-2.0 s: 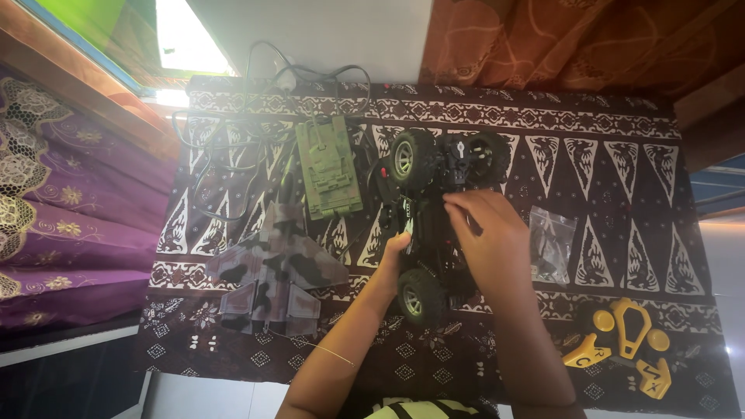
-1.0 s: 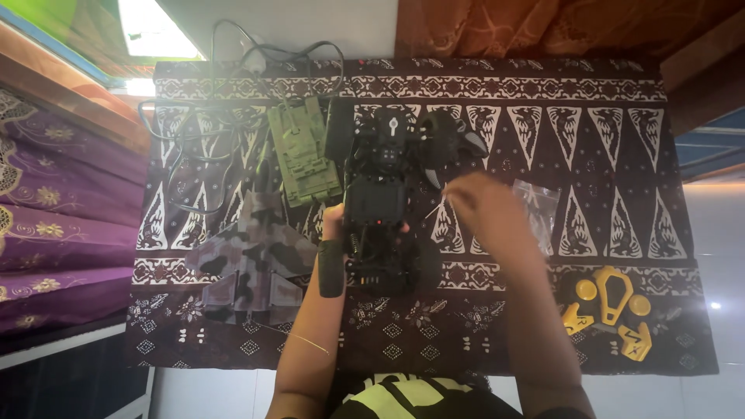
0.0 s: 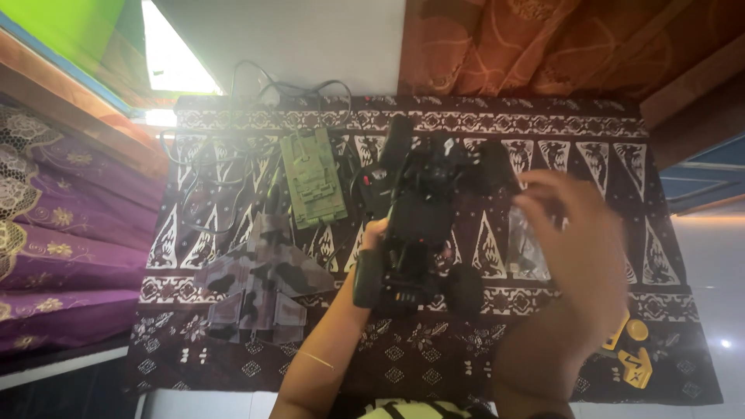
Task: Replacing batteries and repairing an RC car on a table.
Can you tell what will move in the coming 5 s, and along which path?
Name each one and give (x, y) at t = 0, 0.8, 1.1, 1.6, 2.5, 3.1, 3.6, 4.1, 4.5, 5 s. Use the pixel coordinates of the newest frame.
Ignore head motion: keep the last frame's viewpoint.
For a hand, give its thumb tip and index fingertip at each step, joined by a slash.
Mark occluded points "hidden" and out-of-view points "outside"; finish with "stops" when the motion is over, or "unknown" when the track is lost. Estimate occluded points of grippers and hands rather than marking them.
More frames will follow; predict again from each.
small black-handled screwdriver: (520, 196) (459, 185) (463, 190) (462, 197) (461, 200) (459, 200) (458, 221) stops
left hand: (388, 215)/(439, 218) (389, 225)/(441, 227) (390, 227)/(445, 232) (392, 228)/(447, 225) (391, 230)/(446, 230) (391, 230)/(447, 227) (383, 236)/(438, 227) (384, 239)/(436, 227) (380, 242)/(416, 228) (379, 242)/(410, 222)
right hand: (514, 209)/(520, 178) (454, 190)/(454, 169) (468, 193)/(468, 171) (466, 198)/(465, 181) (464, 200)/(465, 184) (460, 203)/(461, 187) (458, 224)/(475, 216) (453, 212)/(469, 207) (462, 218)/(470, 208) (461, 225)/(474, 217)

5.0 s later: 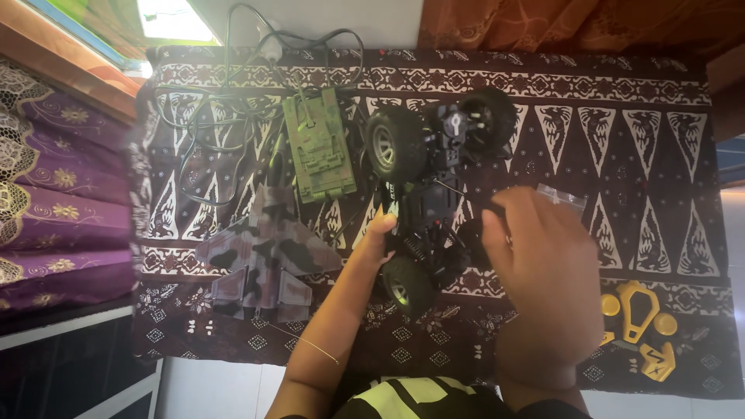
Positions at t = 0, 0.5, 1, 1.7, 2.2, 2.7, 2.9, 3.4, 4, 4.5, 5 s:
small black-handled screwdriver: (482, 203) (490, 193) (479, 205) (483, 192) (481, 194) (477, 183) (472, 186) (478, 203) (499, 216) (491, 209) (490, 207)
left hand: (390, 220)/(425, 196) (395, 225)/(421, 192) (390, 217)/(419, 190) (398, 217)/(416, 187) (391, 218)/(412, 184) (388, 213)/(414, 183) (383, 210)/(412, 182) (399, 219)/(406, 181) (395, 227)/(421, 191) stops
right hand: (488, 211)/(503, 203) (498, 192)/(518, 193) (481, 213)/(500, 217) (484, 192)/(508, 191) (487, 197)/(509, 211) (485, 178)/(502, 182) (479, 193)/(490, 188) (477, 209)/(501, 225) (518, 225)/(529, 217) (504, 216)/(518, 214) (500, 214)/(518, 212)

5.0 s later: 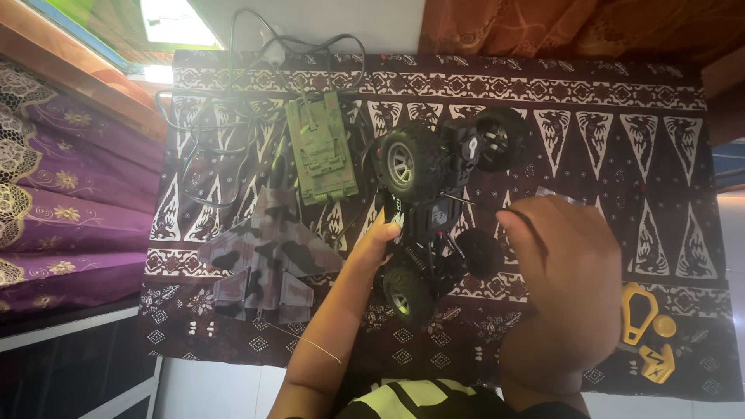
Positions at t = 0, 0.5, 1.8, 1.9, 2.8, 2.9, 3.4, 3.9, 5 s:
black RC monster truck: (433, 213) (434, 213) (432, 210) (432, 210) (429, 208) (434, 212) (418, 198) (436, 212) (429, 208)
small black-handled screwdriver: (490, 207) (490, 207) (486, 209) (485, 209) (479, 207) (487, 208) (469, 200) (484, 217) (484, 209)
left hand: (396, 229)/(422, 194) (397, 228)/(422, 193) (397, 225)/(420, 186) (398, 226)/(428, 189) (394, 226)/(411, 188) (400, 229)/(412, 190) (382, 222)/(405, 185) (399, 233)/(400, 183) (393, 230)/(402, 180)
right hand: (500, 214)/(517, 211) (502, 215)/(517, 211) (495, 214)/(520, 225) (494, 213)/(519, 229) (488, 209)/(515, 232) (498, 211)/(517, 234) (478, 209)/(493, 205) (495, 223)/(519, 238) (492, 219)/(504, 203)

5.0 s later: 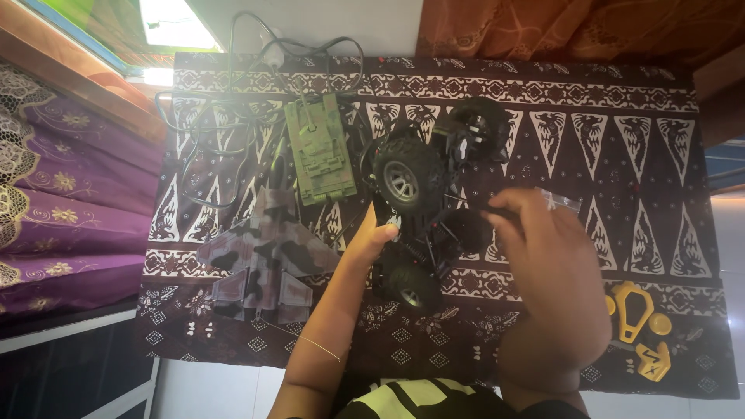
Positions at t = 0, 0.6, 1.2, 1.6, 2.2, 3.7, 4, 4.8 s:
black RC monster truck: (428, 207) (432, 210) (437, 213) (432, 223) (430, 225) (423, 200) stops
small black-handled screwdriver: (484, 207) (481, 210) (495, 210) (514, 219) (488, 224) (477, 200) (482, 194) (478, 194)
left hand: (393, 228)/(401, 179) (398, 233)/(398, 180) (402, 239)/(398, 186) (391, 241)/(426, 204) (392, 241)/(427, 203) (393, 227)/(382, 177) (395, 230)/(385, 173) (393, 224)/(412, 186)
right hand: (492, 217)/(504, 201) (486, 217)/(496, 211) (504, 211)/(513, 215) (530, 236)/(533, 211) (500, 233)/(510, 226) (496, 201)/(506, 231) (493, 186)/(501, 193) (489, 194)/(503, 196)

